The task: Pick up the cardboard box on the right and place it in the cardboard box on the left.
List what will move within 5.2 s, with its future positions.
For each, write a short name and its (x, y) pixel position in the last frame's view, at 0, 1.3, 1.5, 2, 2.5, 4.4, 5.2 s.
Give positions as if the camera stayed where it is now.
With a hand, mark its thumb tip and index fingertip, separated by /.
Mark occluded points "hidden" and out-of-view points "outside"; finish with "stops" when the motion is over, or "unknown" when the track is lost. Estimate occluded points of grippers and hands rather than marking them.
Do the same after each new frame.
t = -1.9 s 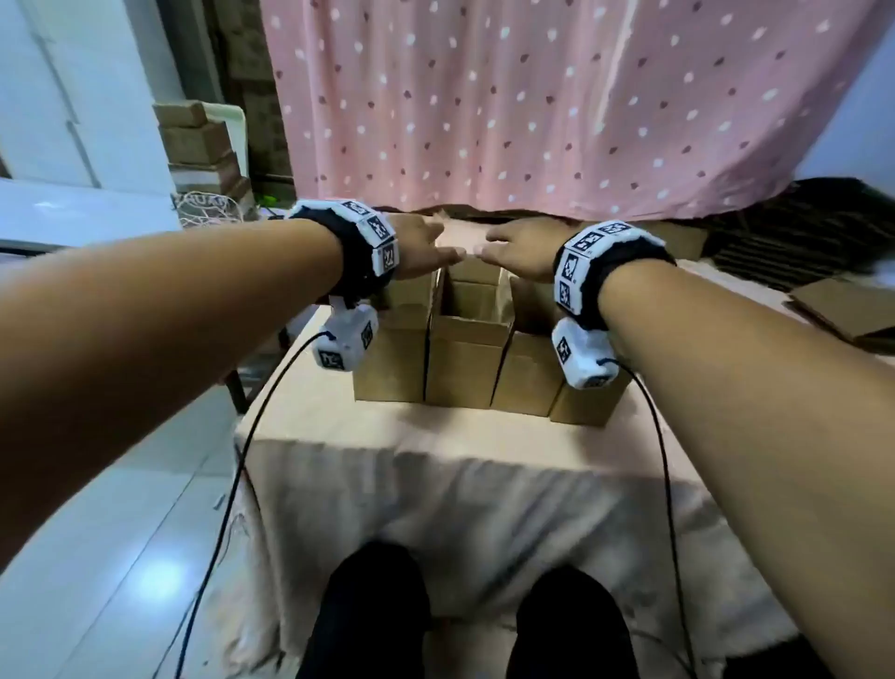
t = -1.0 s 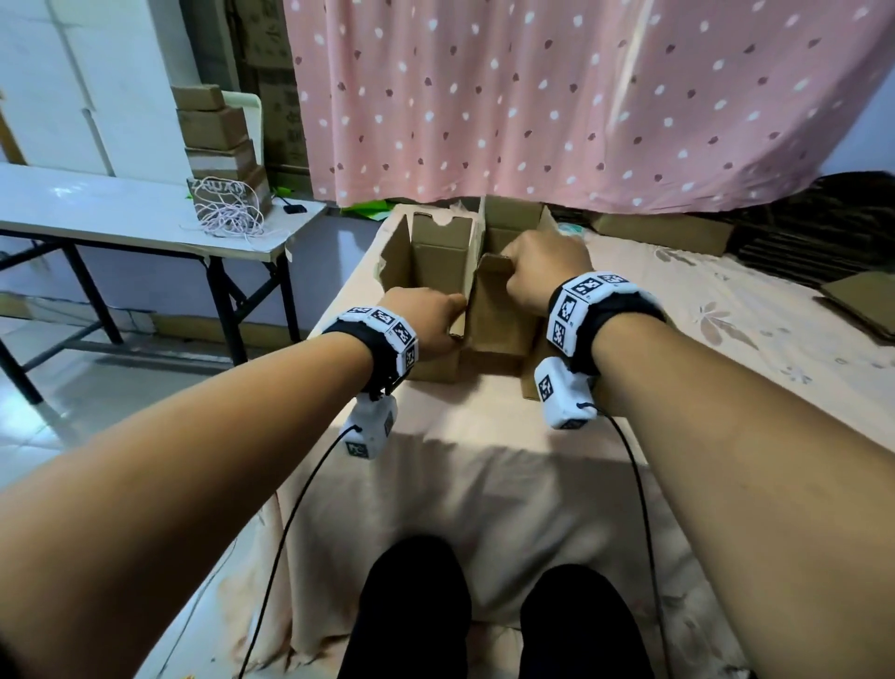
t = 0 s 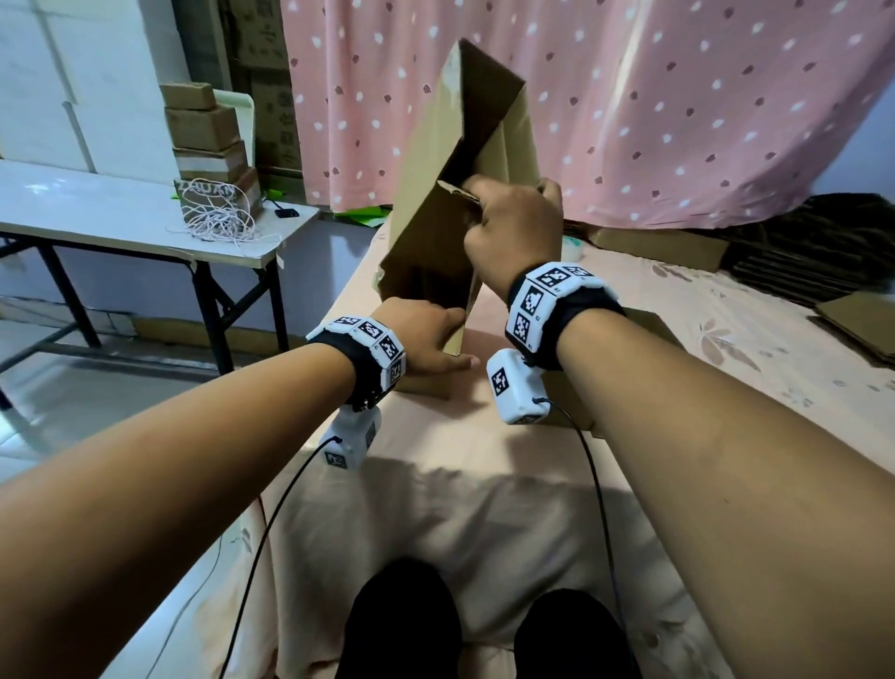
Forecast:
large open cardboard box: (424, 319) (417, 311) (416, 311) (412, 311) (415, 313) (448, 342) (454, 332)
medium-large open cardboard box: (461, 175) (446, 215) (446, 216) (440, 217) (439, 220) (456, 241) (440, 234)
left hand: (475, 354)/(446, 326) (471, 344)/(437, 330) (475, 345)/(444, 334) (468, 335)/(438, 333) (467, 331)/(433, 339) (437, 304)/(431, 294) (422, 285)/(400, 250)
right hand: (478, 218)/(459, 192) (443, 245)/(436, 251) (437, 258)/(430, 264) (429, 263)/(426, 267) (427, 269)/(427, 272) (413, 223)/(403, 177) (501, 195)/(504, 211)

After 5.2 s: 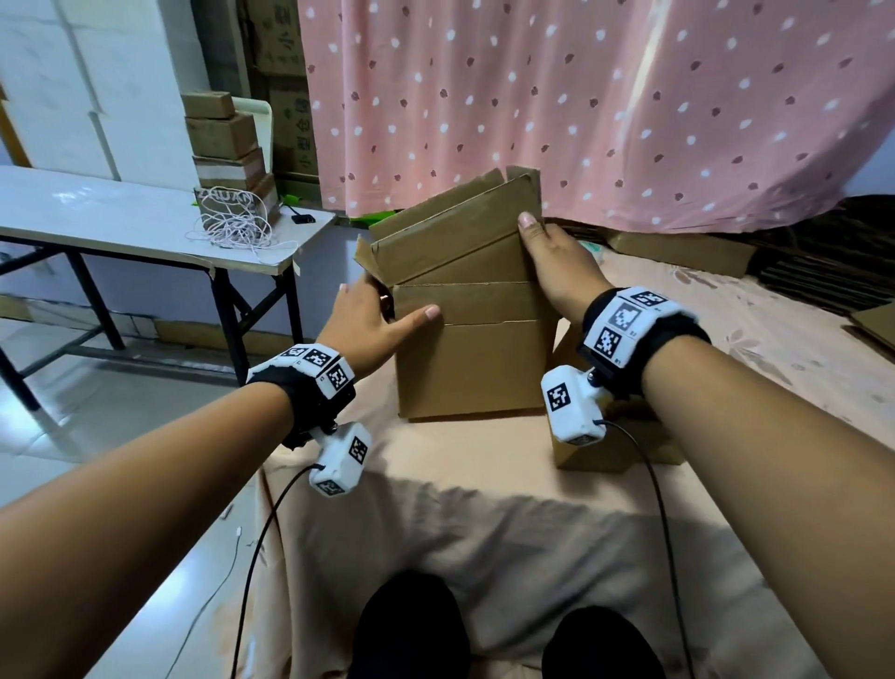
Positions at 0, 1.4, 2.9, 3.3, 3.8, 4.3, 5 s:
large open cardboard box: (473, 350) (431, 349) (425, 353) stops
medium-large open cardboard box: (459, 249) (442, 251) (431, 266) (429, 271) (427, 277) stops
left hand: (441, 303)/(418, 266) (376, 217)/(369, 232) (398, 236)/(384, 231) (390, 252)/(377, 253) (390, 266)/(375, 271) (387, 277)/(374, 277) (387, 276)/(373, 297)
right hand: (523, 211)/(524, 225) (502, 221)/(488, 267) (478, 228)/(490, 225) (467, 241)/(484, 232) (468, 258)/(480, 253) (466, 271)/(473, 279) (463, 281)/(474, 286)

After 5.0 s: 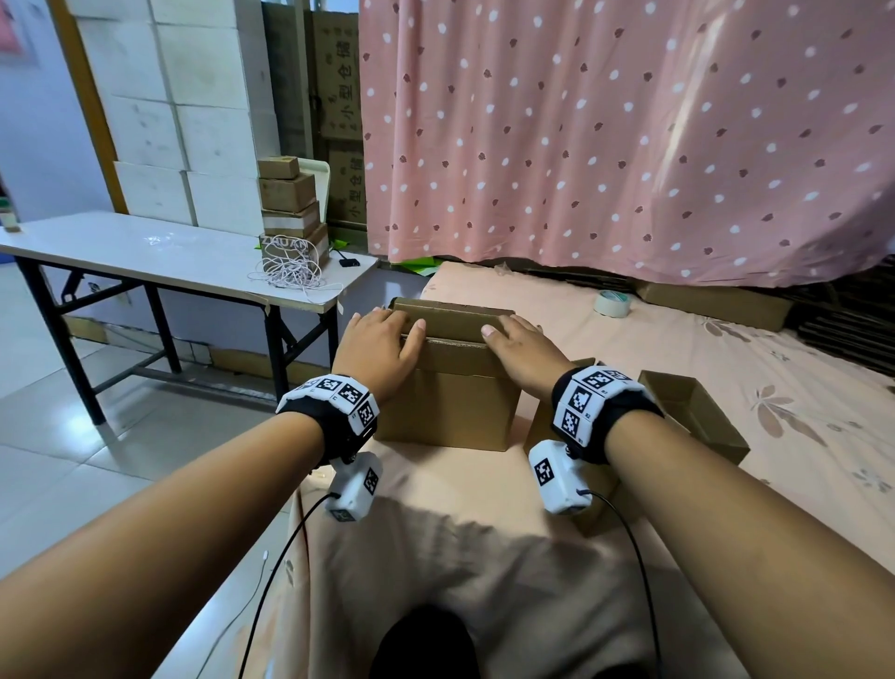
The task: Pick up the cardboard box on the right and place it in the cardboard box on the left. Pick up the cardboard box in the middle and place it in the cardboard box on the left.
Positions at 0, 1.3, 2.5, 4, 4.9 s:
large open cardboard box: (446, 396) (464, 386) (452, 389) stops
medium-large open cardboard box: (450, 326) (416, 321) (433, 316) stops
medium-small open cardboard box: (585, 465) (585, 465) (626, 490) (622, 492) (620, 495)
left hand: (419, 323)/(406, 340) (542, 337)/(524, 319) (623, 399)/(605, 381) (592, 478)/(590, 381) (589, 476)/(582, 397)
right hand: (486, 329)/(497, 333) (543, 342)/(556, 303) (628, 406)/(645, 379) (661, 494)/(672, 408) (661, 503)/(675, 402)

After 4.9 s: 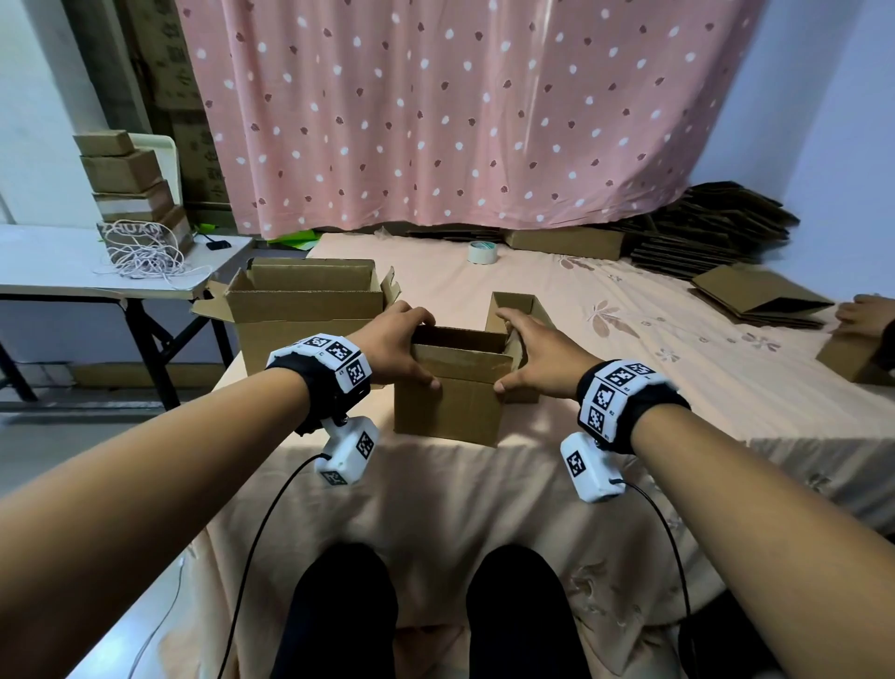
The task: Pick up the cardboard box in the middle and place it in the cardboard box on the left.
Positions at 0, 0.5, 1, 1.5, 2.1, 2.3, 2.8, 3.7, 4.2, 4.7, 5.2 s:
medium-small open cardboard box: (453, 386) (454, 377) (458, 357) (459, 339) (448, 297) (445, 280) (418, 261) (321, 202) (276, 222) (287, 228) (298, 240)
left hand: (437, 383)/(430, 322) (438, 376)/(429, 315) (442, 355)/(435, 293) (442, 336)/(437, 276) (430, 291)/(425, 232) (427, 279)/(421, 220) (398, 258)/(387, 200) (301, 206)/(277, 144) (260, 209)/(189, 139) (267, 225)/(220, 170) (283, 245)/(233, 188)
right hand: (493, 390)/(499, 311) (494, 382)/(502, 302) (505, 362)/(509, 278) (507, 344)/(513, 260) (500, 301)/(507, 213) (492, 287)/(502, 197) (465, 260)/(471, 172) (371, 198)/(410, 117) (314, 221)/(327, 207) (311, 218)/(330, 211) (321, 240)/(336, 222)

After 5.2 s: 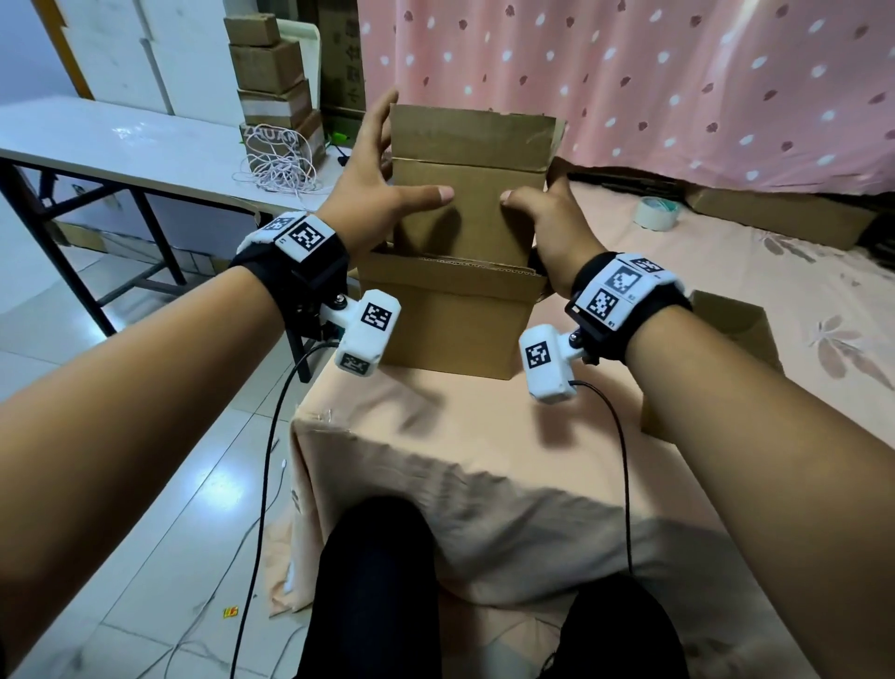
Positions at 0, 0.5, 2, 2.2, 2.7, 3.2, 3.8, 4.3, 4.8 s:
medium-small open cardboard box: (467, 193) (452, 200) (447, 196) (446, 196) (451, 199) (449, 203) (451, 206) (452, 208) (458, 207)
left hand: (448, 199)/(395, 107) (427, 184)/(408, 161) (412, 188)/(398, 159) (412, 193)/(394, 163) (415, 201)/(407, 169) (416, 211)/(377, 149) (419, 225)/(384, 148) (423, 224)/(392, 155) (419, 213)/(395, 159)
right hand: (499, 197)/(516, 169) (480, 221)/(498, 200) (497, 187)/(492, 199) (502, 187)/(490, 203) (504, 198)/(497, 220) (501, 199)/(532, 172) (491, 207)/(545, 165) (496, 198)/(544, 166) (538, 176)/(541, 173)

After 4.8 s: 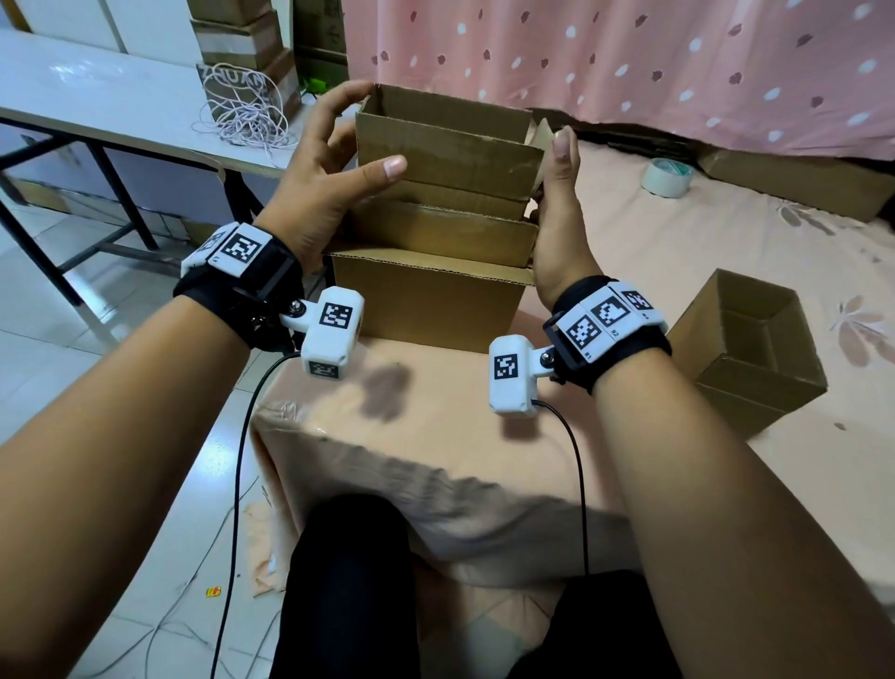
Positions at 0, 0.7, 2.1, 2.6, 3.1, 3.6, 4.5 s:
left hand: (397, 171)/(367, 101) (397, 162)/(374, 106) (392, 163)/(370, 122) (395, 162)/(372, 124) (377, 149)/(370, 130) (351, 125)/(373, 133) (358, 146)/(369, 141)
right hand: (547, 124)/(548, 123) (545, 145)/(559, 134) (528, 151)/(534, 139) (526, 150)/(534, 138) (520, 153)/(534, 141) (516, 155)/(530, 146) (506, 169)/(524, 153)

